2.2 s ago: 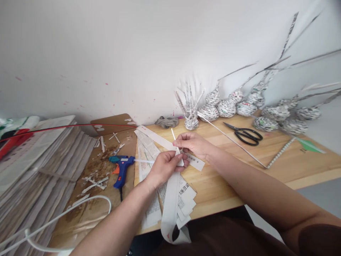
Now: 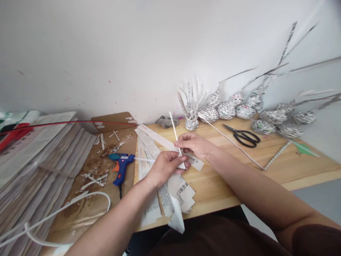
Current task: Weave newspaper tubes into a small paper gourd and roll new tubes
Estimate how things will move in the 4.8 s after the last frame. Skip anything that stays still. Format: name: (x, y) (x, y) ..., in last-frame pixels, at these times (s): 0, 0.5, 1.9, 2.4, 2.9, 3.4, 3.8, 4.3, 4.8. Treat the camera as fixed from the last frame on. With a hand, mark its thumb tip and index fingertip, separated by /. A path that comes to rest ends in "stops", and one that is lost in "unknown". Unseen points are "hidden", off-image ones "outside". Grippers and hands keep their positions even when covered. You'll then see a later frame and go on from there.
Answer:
newspaper strip rolled into a thin white tube: (179, 169) (179, 167) (149, 145) (165, 155) (168, 153) (161, 149) (162, 149) (162, 158) (161, 146)
left hand: (190, 157)/(190, 162) (188, 156)/(189, 159) (144, 111)/(150, 112) (141, 124)/(148, 123) (165, 136)/(169, 136) (163, 137)/(166, 139) (161, 136)/(165, 137) (155, 134)/(159, 135) (140, 121)/(148, 118)
right hand: (175, 143)/(180, 145) (175, 143)/(175, 147) (165, 187)/(164, 185) unknown

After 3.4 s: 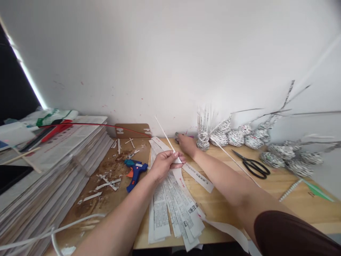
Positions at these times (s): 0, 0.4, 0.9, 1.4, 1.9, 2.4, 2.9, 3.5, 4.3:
newspaper strip rolled into a thin white tube: (177, 164) (178, 163) (180, 172) (179, 161) (187, 197) (179, 185) (189, 173) (186, 177) (188, 177)
left hand: (181, 152)/(183, 155) (180, 151)/(182, 153) (177, 148)/(179, 150) (167, 135)/(173, 133) (187, 182)/(191, 181) (181, 171)/(184, 170) (194, 161)/(194, 163) (195, 169)/(192, 173) (197, 168)/(194, 172)
right hand: (178, 139)/(178, 138) (181, 134)/(184, 132) (196, 218)/(191, 218) outside outside outside (202, 153)/(195, 148) (182, 153)/(184, 157) (184, 153)/(185, 156)

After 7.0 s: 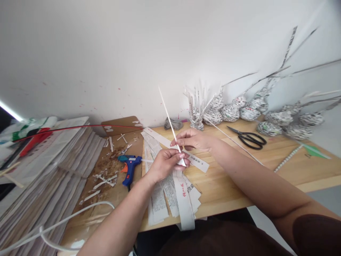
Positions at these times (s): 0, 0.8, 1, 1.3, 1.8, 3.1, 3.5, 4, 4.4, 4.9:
right hand: (174, 142)/(175, 145) (174, 143)/(179, 144) (174, 144)/(175, 146) (175, 142)/(175, 146) (174, 146)/(178, 148) (170, 131)/(166, 138) (172, 136)/(171, 139) (172, 136)/(175, 138) (171, 134)/(174, 138) (171, 139)/(172, 141)

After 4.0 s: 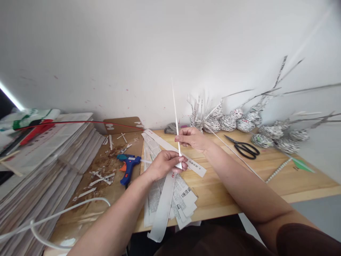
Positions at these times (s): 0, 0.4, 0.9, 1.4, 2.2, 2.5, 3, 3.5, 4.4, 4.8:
newspaper strip rolled into a thin white tube: (180, 163) (180, 163) (180, 163) (181, 163) (182, 159) (180, 156) (181, 155) (181, 154) (182, 151) (182, 148)
left hand: (187, 158)/(187, 162) (187, 158)/(188, 162) (187, 158)/(188, 162) (188, 159)/(187, 162) (189, 162)/(187, 161) (188, 161)/(186, 159) (189, 162)/(187, 161) stops

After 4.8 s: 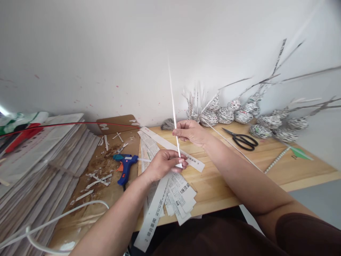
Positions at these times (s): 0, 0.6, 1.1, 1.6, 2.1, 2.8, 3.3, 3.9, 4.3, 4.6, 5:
newspaper strip rolled into a thin white tube: (178, 144) (177, 140) (176, 137) (176, 134) (177, 132) (170, 129) (116, 104) (118, 102) (151, 108) (155, 105) (156, 105)
left hand: (188, 159)/(187, 160) (188, 160)/(187, 161) (188, 158)/(187, 160) (189, 160)/(188, 161) (187, 159)/(187, 161) (180, 157)/(183, 157) (152, 138)/(155, 136) (157, 136)/(160, 135) (173, 147)/(176, 148) (176, 149)/(179, 151) (177, 149)/(179, 151)
right hand: (173, 131)/(177, 135) (173, 132)/(172, 133) (173, 131)/(170, 134) (173, 132)/(174, 133) (173, 136)/(171, 136) (174, 136)/(166, 139) (164, 181)/(161, 188) (173, 170)/(174, 175) (173, 128)/(172, 127) (169, 127)/(171, 129) (164, 124)/(163, 130)

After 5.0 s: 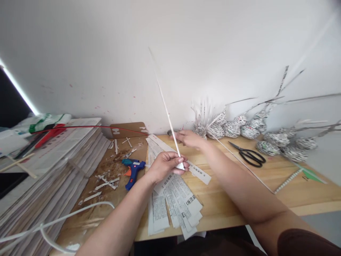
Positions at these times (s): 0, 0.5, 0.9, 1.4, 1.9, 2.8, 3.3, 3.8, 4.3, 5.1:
newspaper strip rolled into a thin white tube: (168, 116) (171, 117) (176, 116) (174, 115) (177, 113) (182, 109) (185, 106) (173, 111) (100, 90) (103, 104)
left hand: (185, 158)/(186, 160) (187, 162)/(188, 163) (188, 162)/(188, 164) (188, 162)/(188, 164) (188, 163)/(188, 164) (190, 165)/(189, 166) (189, 166)/(190, 167) (186, 161)/(187, 161) (166, 143)/(168, 144) (164, 141)/(165, 142)
right hand: (172, 133)/(171, 139) (173, 146)/(176, 149) (176, 144)/(182, 145) (176, 145)/(176, 149) (177, 141)/(182, 143) (179, 141)/(184, 142) (181, 138)/(181, 142) (180, 139)/(176, 135) (171, 152)/(170, 148) (169, 149)/(171, 149)

